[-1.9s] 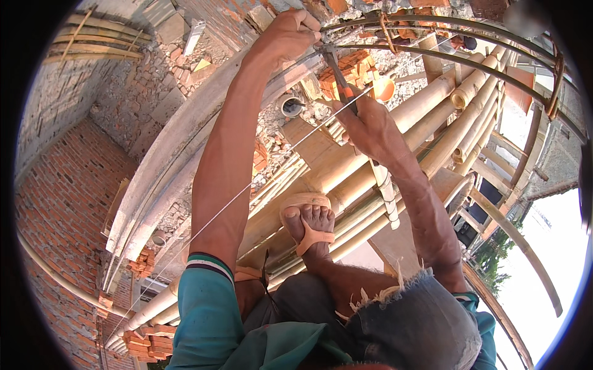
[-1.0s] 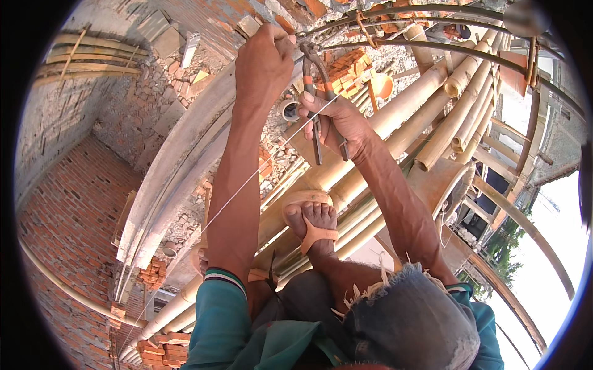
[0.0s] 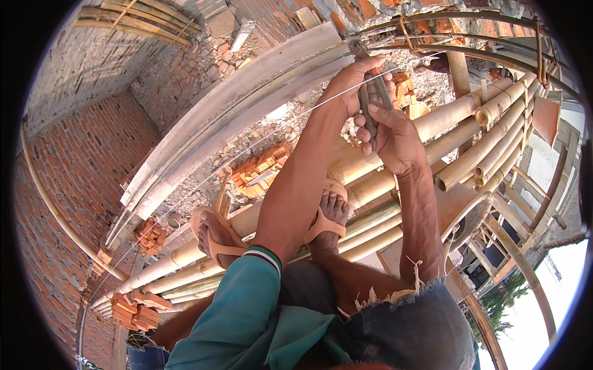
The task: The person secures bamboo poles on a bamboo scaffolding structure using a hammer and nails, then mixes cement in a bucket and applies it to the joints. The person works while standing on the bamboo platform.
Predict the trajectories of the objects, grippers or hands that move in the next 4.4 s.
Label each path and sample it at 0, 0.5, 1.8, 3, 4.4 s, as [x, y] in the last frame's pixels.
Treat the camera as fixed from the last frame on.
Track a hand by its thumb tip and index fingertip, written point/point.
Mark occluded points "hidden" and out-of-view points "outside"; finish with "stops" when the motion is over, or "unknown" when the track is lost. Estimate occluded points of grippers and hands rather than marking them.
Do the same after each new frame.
metal pincers with orange-banded handles: [372, 89] [381, 83] [386, 77] [347, 80] [378, 79]
left hand: [379, 53]/[381, 71] [384, 57]/[386, 63] [341, 44]/[347, 37] [339, 42]/[344, 36] [314, 52]/[296, 40]
right hand: [374, 102]/[362, 103] [389, 126]/[406, 97] [401, 103]/[412, 75] [345, 100]/[326, 84] [383, 108]/[384, 120]

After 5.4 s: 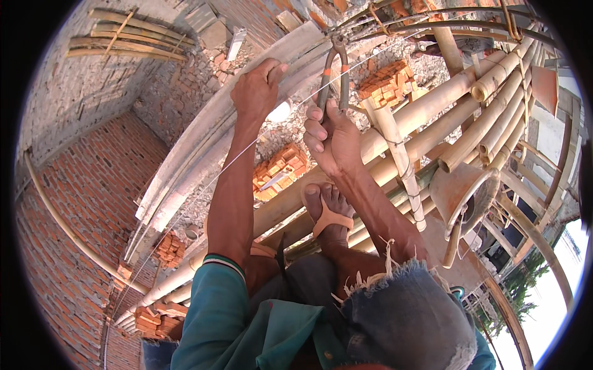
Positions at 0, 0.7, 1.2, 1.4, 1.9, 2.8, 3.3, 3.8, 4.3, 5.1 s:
metal pincers with orange-banded handles: [335, 80] [350, 78] [363, 72] [373, 68] [366, 66] [345, 80] [345, 82] [343, 84] [333, 136] [455, 205]
left hand: [286, 66]/[278, 67] [286, 66]/[279, 67] [285, 67]/[279, 69] [286, 68]/[276, 69] [284, 67]/[275, 68] [285, 66]/[277, 67] [284, 66]/[276, 65] [274, 67]/[265, 71] [275, 69]/[268, 71] [282, 70]/[271, 73]
right hand: [334, 101]/[315, 97] [353, 97]/[338, 92] [368, 90]/[355, 92] [381, 91]/[376, 94] [382, 97]/[387, 72] [334, 99]/[332, 101] [345, 104]/[333, 94] [346, 101]/[335, 89] [338, 172]/[328, 155] [428, 227]/[416, 205]

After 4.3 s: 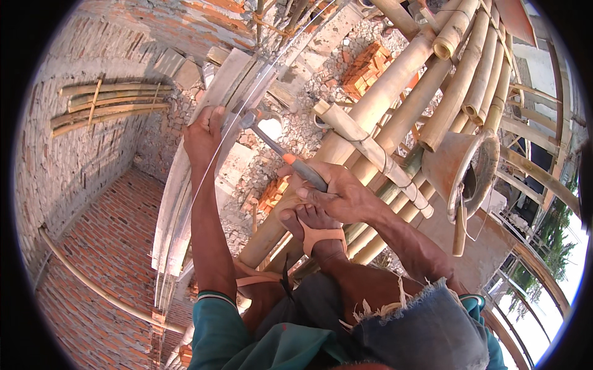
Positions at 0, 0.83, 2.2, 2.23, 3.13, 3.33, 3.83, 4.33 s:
metal pincers with orange-banded handles: [286, 157] [428, 202] [357, 98] [355, 95] [321, 52] [322, 56] [323, 52] [341, 59]
right hand: [300, 193]/[289, 177] [400, 235]/[382, 212] [359, 125]/[367, 130] [357, 119]/[366, 124] [328, 70]/[335, 62] [328, 76]/[335, 67] [335, 71]/[330, 44] [357, 79]/[352, 51]

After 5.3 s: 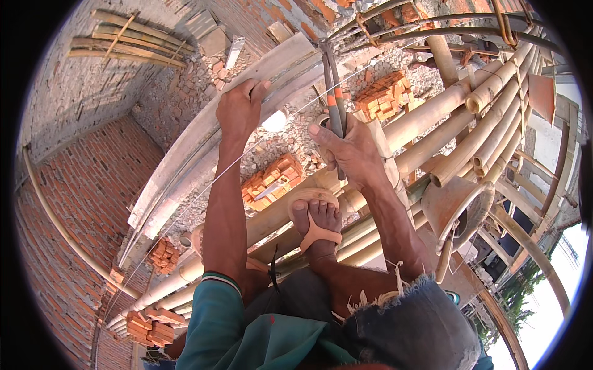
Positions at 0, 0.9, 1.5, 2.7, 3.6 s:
metal pincers with orange-banded handles: [335, 100] [340, 89] [330, 92] [346, 92] [340, 71]
left hand: [269, 83]/[260, 86] [273, 86]/[263, 86] [273, 99]/[258, 89] [266, 97]/[250, 90] [264, 98]/[250, 94]
right hand: [317, 128]/[334, 128] [310, 113]/[327, 119] [305, 117]/[323, 121] [311, 109]/[325, 115] [315, 91]/[330, 92]

